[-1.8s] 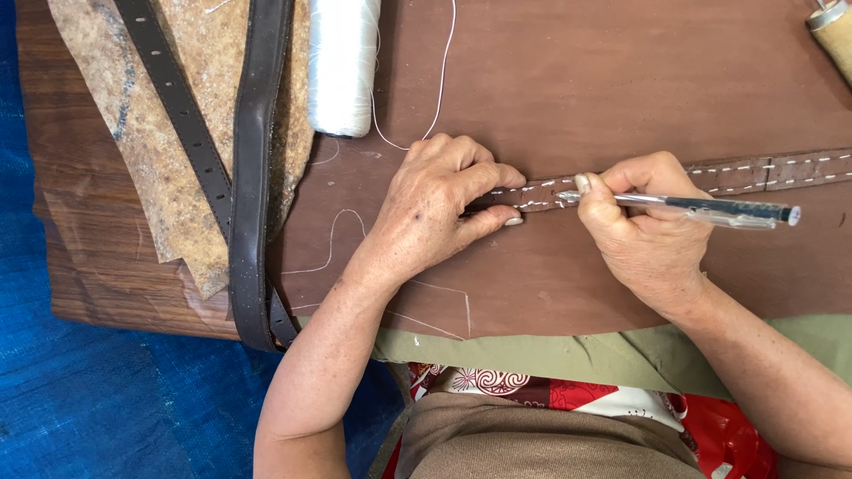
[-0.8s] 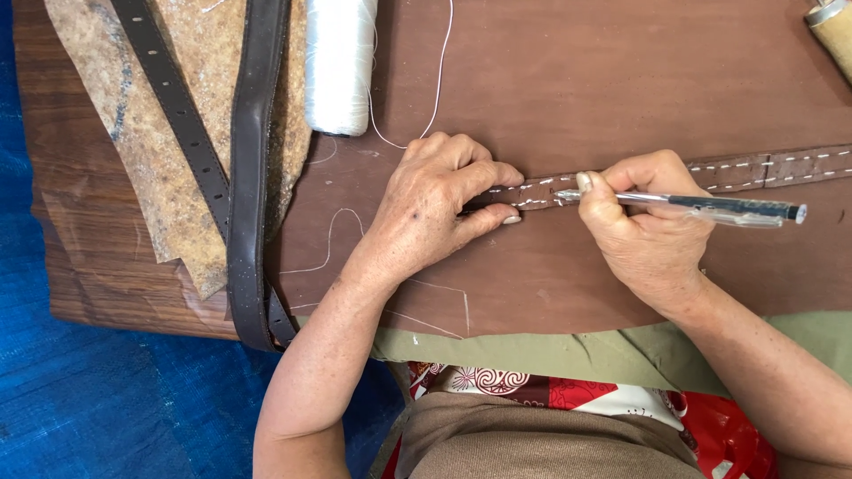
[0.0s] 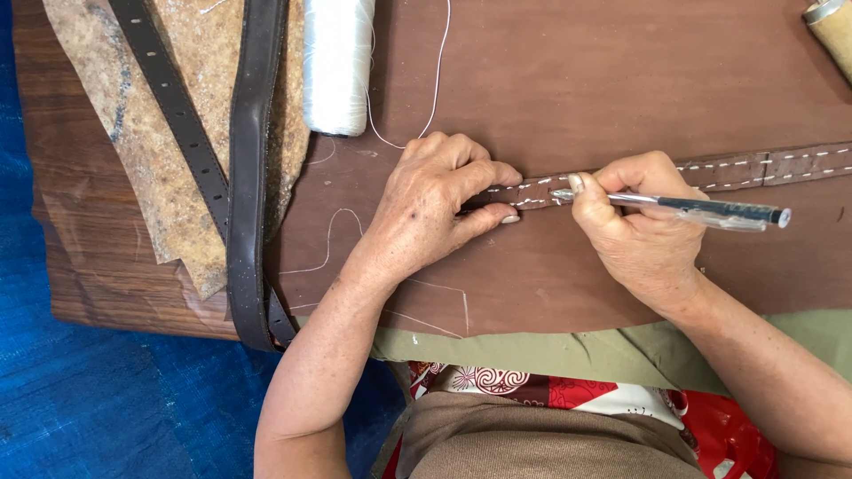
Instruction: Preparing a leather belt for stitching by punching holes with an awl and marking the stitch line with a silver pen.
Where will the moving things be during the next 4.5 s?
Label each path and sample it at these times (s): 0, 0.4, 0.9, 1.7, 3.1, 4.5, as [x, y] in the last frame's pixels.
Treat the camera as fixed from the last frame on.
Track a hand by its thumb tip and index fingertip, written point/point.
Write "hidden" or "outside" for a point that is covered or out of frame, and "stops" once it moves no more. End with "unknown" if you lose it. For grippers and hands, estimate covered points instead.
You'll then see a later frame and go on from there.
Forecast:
silver and black pen: [671, 205] [774, 176] [728, 196] [710, 198] stops
left hand: [512, 213]/[517, 178] [516, 213]/[520, 178] [562, 214]/[572, 180] [558, 210]/[568, 177] [568, 212]/[572, 177] [568, 212]/[572, 177]
right hand: [586, 172]/[606, 196] [674, 140]/[700, 160] [632, 166]/[655, 175] [616, 165]/[638, 179] [620, 168]/[637, 191] [619, 169]/[636, 193]

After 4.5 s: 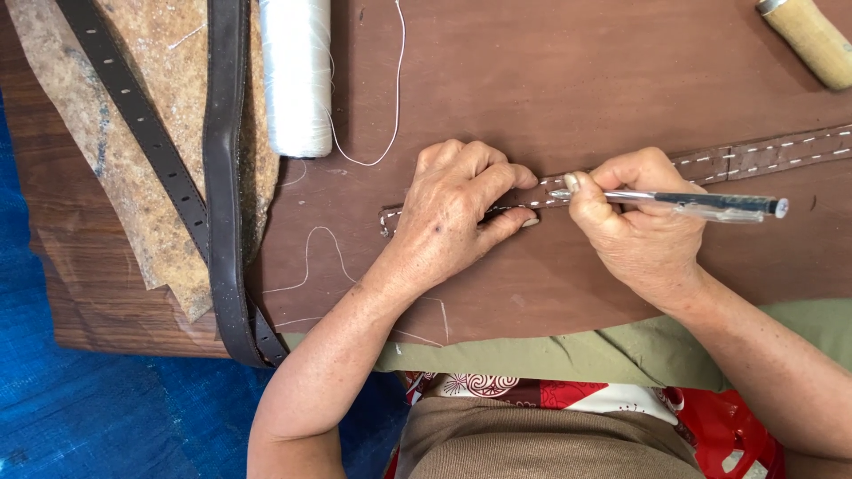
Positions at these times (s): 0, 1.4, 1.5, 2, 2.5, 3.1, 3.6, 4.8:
silver and black pen: [667, 200] [666, 200] [667, 198] [672, 200] [669, 202] [737, 183] [719, 192] [708, 198]
left hand: [532, 217]/[531, 184] [532, 218]/[531, 184] [532, 219]/[531, 185] [532, 219]/[532, 183] [532, 219]/[531, 185] [536, 217]/[532, 184] [568, 208]/[568, 173] [567, 206]/[566, 175]
right hand: [580, 171]/[598, 195] [580, 169]/[597, 193] [579, 170]/[597, 192] [582, 170]/[598, 195] [581, 172]/[599, 196] [634, 153]/[654, 174] [623, 161]/[646, 184] [613, 165]/[628, 190]

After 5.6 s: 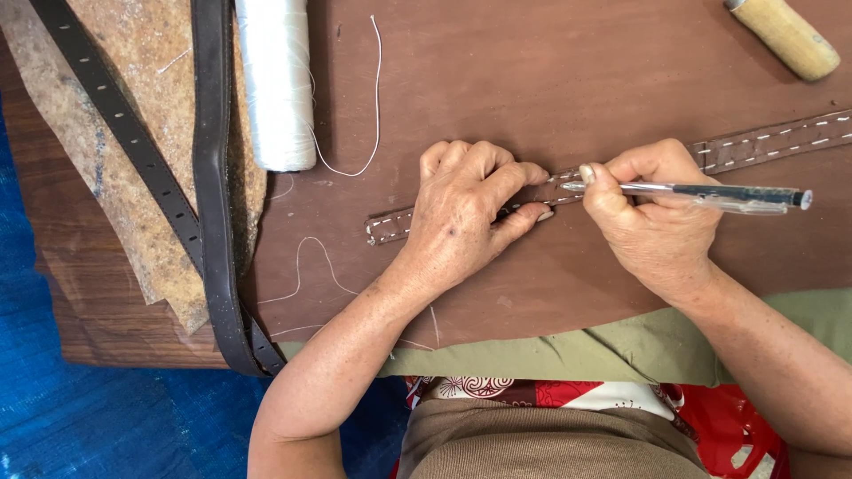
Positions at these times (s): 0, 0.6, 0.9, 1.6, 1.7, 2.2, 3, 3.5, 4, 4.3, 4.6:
silver and black pen: [687, 192] [680, 194] [682, 194] [686, 194] [686, 194] [688, 195] [684, 194] [683, 194] [735, 179] [686, 194] [678, 196]
right hand: [594, 161]/[611, 185] [587, 164]/[604, 187] [589, 163]/[606, 186] [595, 164]/[612, 187] [596, 165]/[611, 190] [595, 162]/[613, 187] [592, 164]/[608, 189] [592, 166]/[609, 189] [628, 149]/[647, 171] [597, 166]/[616, 189] [589, 168]/[612, 187]

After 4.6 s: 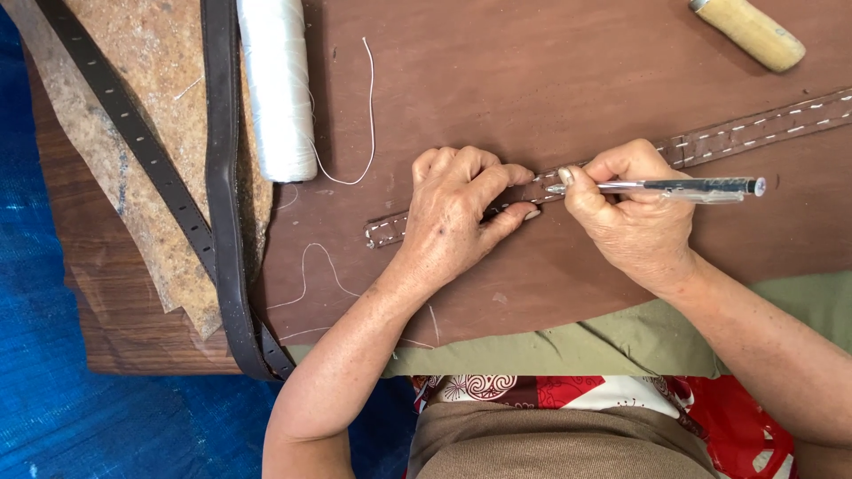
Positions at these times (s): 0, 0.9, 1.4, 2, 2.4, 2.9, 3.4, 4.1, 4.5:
silver and black pen: [655, 188] [654, 189] [661, 186] [705, 169] [695, 178] [693, 181] [695, 181] [705, 177] [698, 177]
left hand: [533, 207]/[527, 175] [532, 208]/[527, 175] [532, 207]/[527, 175] [554, 208]/[545, 177] [556, 201]/[550, 169] stops
right hand: [571, 166]/[593, 183] [569, 166]/[591, 182] [575, 162]/[596, 180] [613, 146]/[635, 169] [605, 153]/[619, 177] stops

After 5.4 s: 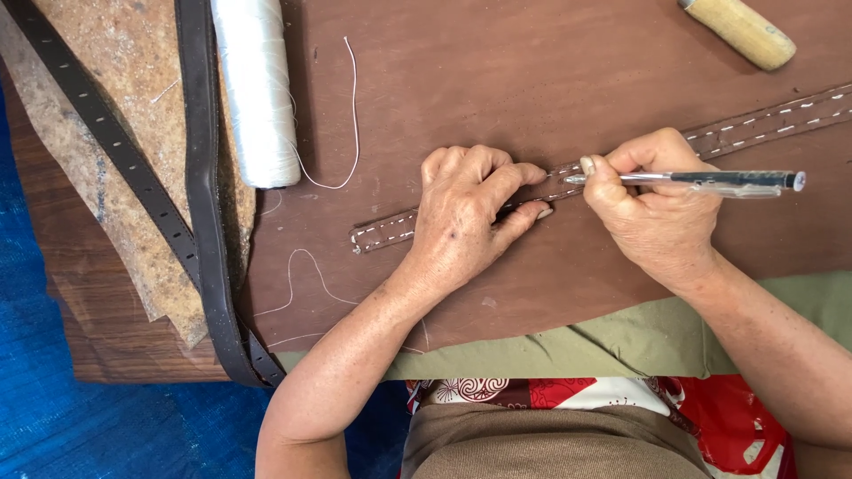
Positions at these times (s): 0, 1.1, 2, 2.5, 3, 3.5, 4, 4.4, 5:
silver and black pen: [684, 180] [686, 179] [688, 177] [684, 179] [688, 178] [763, 154] [736, 171] [725, 175] [718, 177]
left hand: [544, 205]/[538, 174] [544, 204]/[538, 173] [544, 204]/[538, 173] [544, 204]/[538, 174] [544, 205]/[538, 174] [545, 206]/[537, 176] [578, 207]/[582, 170] [582, 196]/[586, 162] [587, 196]/[582, 162]
right hand: [596, 155]/[611, 180] [597, 155]/[614, 180] [597, 153]/[613, 179] [594, 154]/[611, 181] [595, 152]/[612, 178] [653, 128]/[675, 148] [643, 143]/[666, 156] [632, 145]/[654, 159] [627, 148]/[644, 175]

